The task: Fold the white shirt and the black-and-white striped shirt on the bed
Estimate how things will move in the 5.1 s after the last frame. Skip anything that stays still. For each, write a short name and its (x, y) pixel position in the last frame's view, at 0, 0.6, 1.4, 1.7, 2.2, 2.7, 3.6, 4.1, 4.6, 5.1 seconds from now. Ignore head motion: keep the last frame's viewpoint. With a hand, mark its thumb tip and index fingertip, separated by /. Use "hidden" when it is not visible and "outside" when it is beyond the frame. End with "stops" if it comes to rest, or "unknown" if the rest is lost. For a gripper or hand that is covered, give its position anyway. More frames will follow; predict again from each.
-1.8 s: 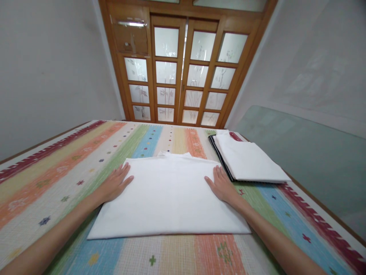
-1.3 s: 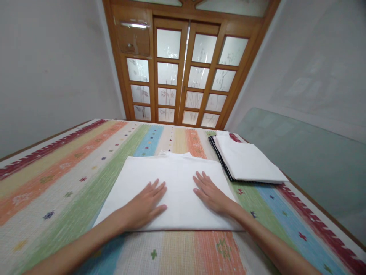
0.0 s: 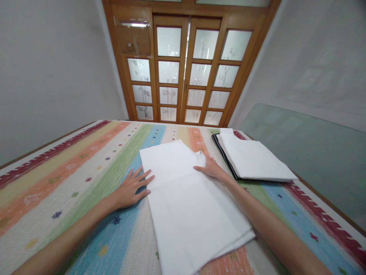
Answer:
white shirt: (180, 187) (181, 185) (183, 185) (184, 188) (187, 192) (180, 187) (181, 184) (181, 187) stops
left hand: (150, 191)/(154, 177) (154, 166)/(149, 158) (156, 163)/(153, 160) (151, 158)/(148, 159) (149, 141)/(150, 152) (152, 173)/(150, 169) (162, 209)/(176, 198) (165, 209)/(174, 200) (173, 200)/(171, 201) (191, 220)/(194, 187)
right hand: (194, 168)/(203, 154) (207, 173)/(215, 156) (211, 165)/(211, 159) (220, 157)/(221, 156) (224, 146)/(225, 147) (195, 194)/(192, 179) (193, 209)/(187, 202) (202, 220)/(191, 208) (198, 212)/(194, 209) (200, 179)/(203, 164)

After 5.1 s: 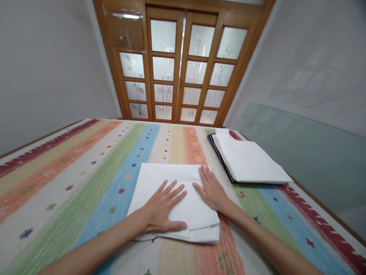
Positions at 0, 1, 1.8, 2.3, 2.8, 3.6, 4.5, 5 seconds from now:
white shirt: (176, 197) (176, 197) (173, 198) (173, 196) (177, 197) (179, 203) (185, 212) (215, 196)
left hand: (184, 231)/(188, 194) (164, 174)/(166, 165) (172, 171)/(168, 165) (162, 169)/(160, 166) (153, 200)/(140, 215) (159, 181)/(152, 185) (163, 191)/(163, 180) (182, 181)/(180, 165)
right hand: (194, 184)/(198, 167) (182, 231)/(170, 216) (170, 255)/(149, 257) (204, 228)/(186, 222) (208, 177)/(203, 170) (201, 186)/(200, 184) (206, 204)/(200, 188) (232, 181)/(225, 169)

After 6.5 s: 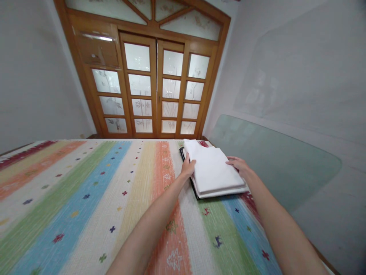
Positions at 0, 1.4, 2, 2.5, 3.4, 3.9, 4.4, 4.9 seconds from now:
left hand: (196, 161)/(189, 152) (203, 169)/(200, 158) (206, 199)/(209, 183) (212, 228)/(209, 213) (202, 227)/(205, 219) (126, 217)/(133, 201) (73, 227)/(83, 205) (116, 223)/(125, 200)
right hand: (225, 164)/(224, 159) (211, 177)/(213, 167) (218, 164)/(220, 160) (185, 158)/(187, 149) (191, 169)/(188, 158) (199, 194)/(192, 184) (179, 224)/(176, 213) (148, 218)/(150, 197)

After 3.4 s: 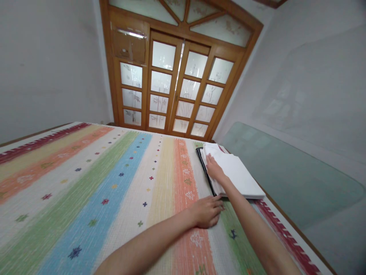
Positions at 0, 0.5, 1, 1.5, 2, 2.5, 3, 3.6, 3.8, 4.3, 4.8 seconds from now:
left hand: (220, 217)/(222, 212) (156, 195)/(159, 184) (116, 194)/(120, 180) (149, 198)/(154, 182) unknown
right hand: (209, 167)/(206, 157) (216, 190)/(209, 180) (200, 210)/(197, 201) (174, 200)/(174, 184) (172, 202)/(171, 187) stops

